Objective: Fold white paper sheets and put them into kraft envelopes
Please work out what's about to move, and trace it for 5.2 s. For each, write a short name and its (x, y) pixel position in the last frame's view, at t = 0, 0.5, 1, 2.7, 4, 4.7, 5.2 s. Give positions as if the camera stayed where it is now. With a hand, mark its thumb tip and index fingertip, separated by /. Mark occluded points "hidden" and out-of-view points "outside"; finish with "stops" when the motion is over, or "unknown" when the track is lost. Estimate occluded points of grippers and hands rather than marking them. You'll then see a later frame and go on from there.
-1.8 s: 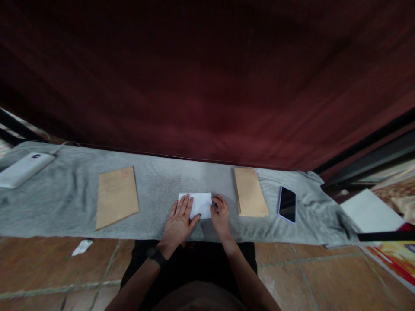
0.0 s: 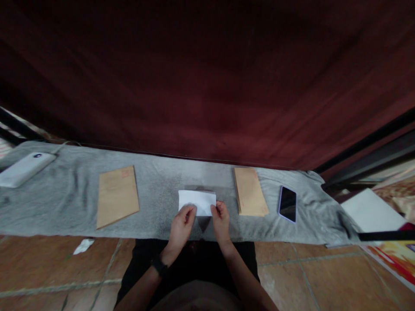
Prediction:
white paper sheet: (197, 203) (205, 193) (202, 195) (191, 202) stops
left hand: (195, 210)/(197, 212) (198, 206)/(198, 208) (190, 203)/(195, 208) (174, 206)/(170, 200) (190, 206)/(192, 193) (188, 204)/(189, 191) (182, 205)/(179, 191)
right hand: (213, 206)/(212, 206) (214, 206)/(214, 205) (208, 213)/(206, 212) (208, 220)/(200, 213) (194, 202)/(191, 194) (192, 199)/(191, 189) (200, 198)/(200, 188)

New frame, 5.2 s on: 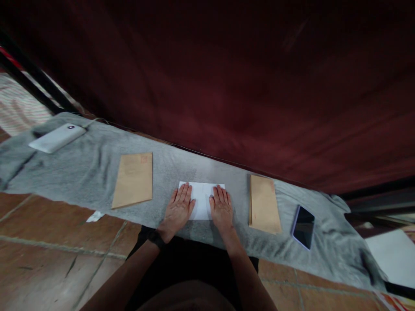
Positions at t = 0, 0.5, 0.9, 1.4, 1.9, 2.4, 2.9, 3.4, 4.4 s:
left hand: (193, 202)/(192, 187) (188, 203)/(184, 188) (201, 218)/(204, 202) (199, 220)/(198, 203) (196, 222)/(192, 203) (199, 232)/(203, 215) (194, 236)/(197, 216) (187, 233)/(187, 213) (178, 213)/(176, 201)
right hand: (212, 199)/(213, 188) (217, 201)/(220, 190) (207, 215)/(206, 203) (214, 217)/(215, 204) (221, 219)/(223, 205) (205, 230)/(204, 216) (211, 234)/(211, 218) (216, 234)/(216, 218) (219, 233)/(220, 218)

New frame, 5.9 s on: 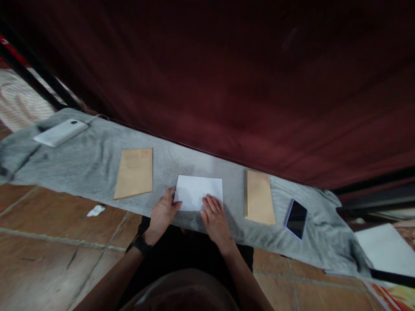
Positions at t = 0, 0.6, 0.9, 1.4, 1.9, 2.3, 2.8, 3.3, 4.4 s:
white paper sheet: (198, 194) (198, 194) (199, 193) (198, 194) (199, 201) (197, 208) (204, 211) (210, 201) (210, 200)
left hand: (179, 202)/(173, 191) (179, 202)/(173, 190) (177, 201)/(173, 190) (180, 203)/(176, 194) (185, 214)/(184, 207) (176, 202)/(175, 197) (184, 218)/(189, 211) (191, 206)/(191, 207) (193, 202)/(190, 204)
right hand: (203, 212)/(203, 200) (204, 190)/(205, 181) (199, 205)/(200, 193) (194, 221)/(195, 207) (197, 223)/(191, 213) (205, 232)/(194, 225) (222, 238)/(212, 227) (224, 222)/(220, 223) (224, 215)/(228, 202)

